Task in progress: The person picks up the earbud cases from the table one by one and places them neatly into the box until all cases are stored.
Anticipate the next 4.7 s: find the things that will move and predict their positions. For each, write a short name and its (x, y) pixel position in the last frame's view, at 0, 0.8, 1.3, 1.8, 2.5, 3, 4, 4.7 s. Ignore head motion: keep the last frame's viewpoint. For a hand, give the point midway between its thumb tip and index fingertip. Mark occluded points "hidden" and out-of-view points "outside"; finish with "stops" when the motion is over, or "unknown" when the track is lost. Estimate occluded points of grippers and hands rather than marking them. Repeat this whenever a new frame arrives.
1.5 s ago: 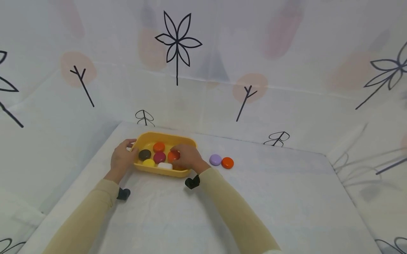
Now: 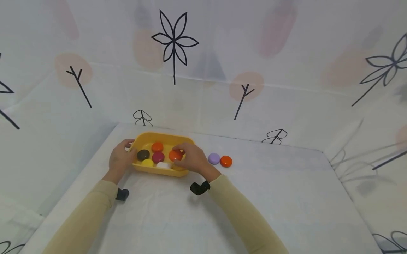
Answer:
round orange earbud case: (176, 155) (185, 152) (194, 151) (205, 151) (223, 151) (232, 157) (239, 163) (238, 164)
right hand: (179, 156) (189, 154) (198, 152) (210, 151) (228, 153) (235, 157) (243, 162) (243, 163)

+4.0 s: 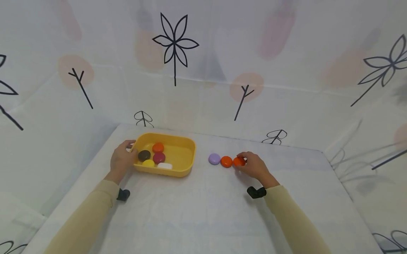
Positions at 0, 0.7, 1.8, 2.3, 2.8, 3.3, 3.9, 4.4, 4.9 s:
right hand: (243, 162) (243, 163) (224, 155) (206, 152) (188, 152) (178, 158) (171, 163) stops

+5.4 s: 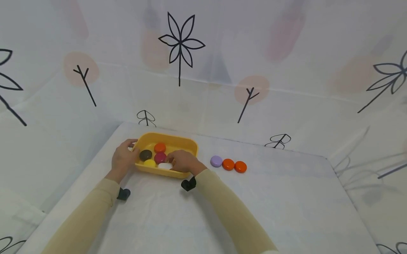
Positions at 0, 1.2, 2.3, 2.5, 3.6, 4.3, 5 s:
white rectangular earbud case: (165, 167) (169, 164) (174, 157) (176, 156) (193, 152) (210, 151) (225, 152)
right hand: (173, 167) (173, 166) (180, 158) (183, 157) (199, 154) (217, 153) (232, 153)

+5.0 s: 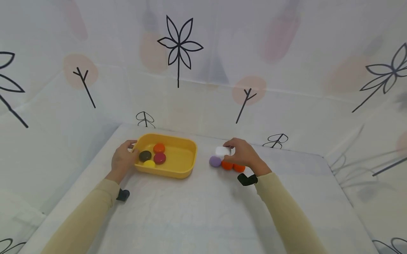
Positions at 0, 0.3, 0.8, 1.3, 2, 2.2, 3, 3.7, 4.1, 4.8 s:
white rectangular earbud case: (223, 152) (230, 152) (241, 156) (250, 160) (254, 165) stops
right hand: (230, 153) (237, 154) (248, 158) (257, 161) (262, 166) (262, 167) (261, 168) (257, 164) (251, 162) (244, 159)

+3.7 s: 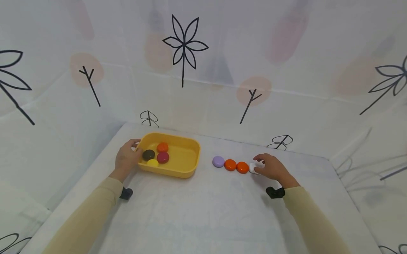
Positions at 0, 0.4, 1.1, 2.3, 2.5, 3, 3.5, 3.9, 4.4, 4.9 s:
right hand: (261, 166) (255, 163) (247, 160) (216, 153) (209, 153) (194, 155) (187, 157) (180, 160) (174, 161) (169, 158)

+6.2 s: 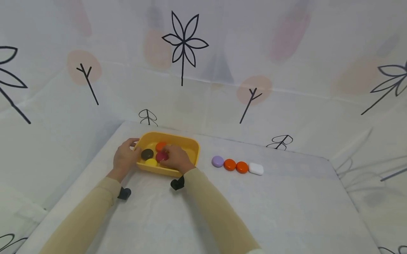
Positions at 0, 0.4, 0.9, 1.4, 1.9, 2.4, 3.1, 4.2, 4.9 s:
round magenta earbud case: (162, 157) (162, 156) (163, 156) (162, 153) (164, 151) (171, 151) (181, 149) (199, 154) (209, 160)
right hand: (165, 158) (166, 158) (166, 158) (165, 154) (167, 153) (174, 153) (185, 151) (203, 155) (213, 162)

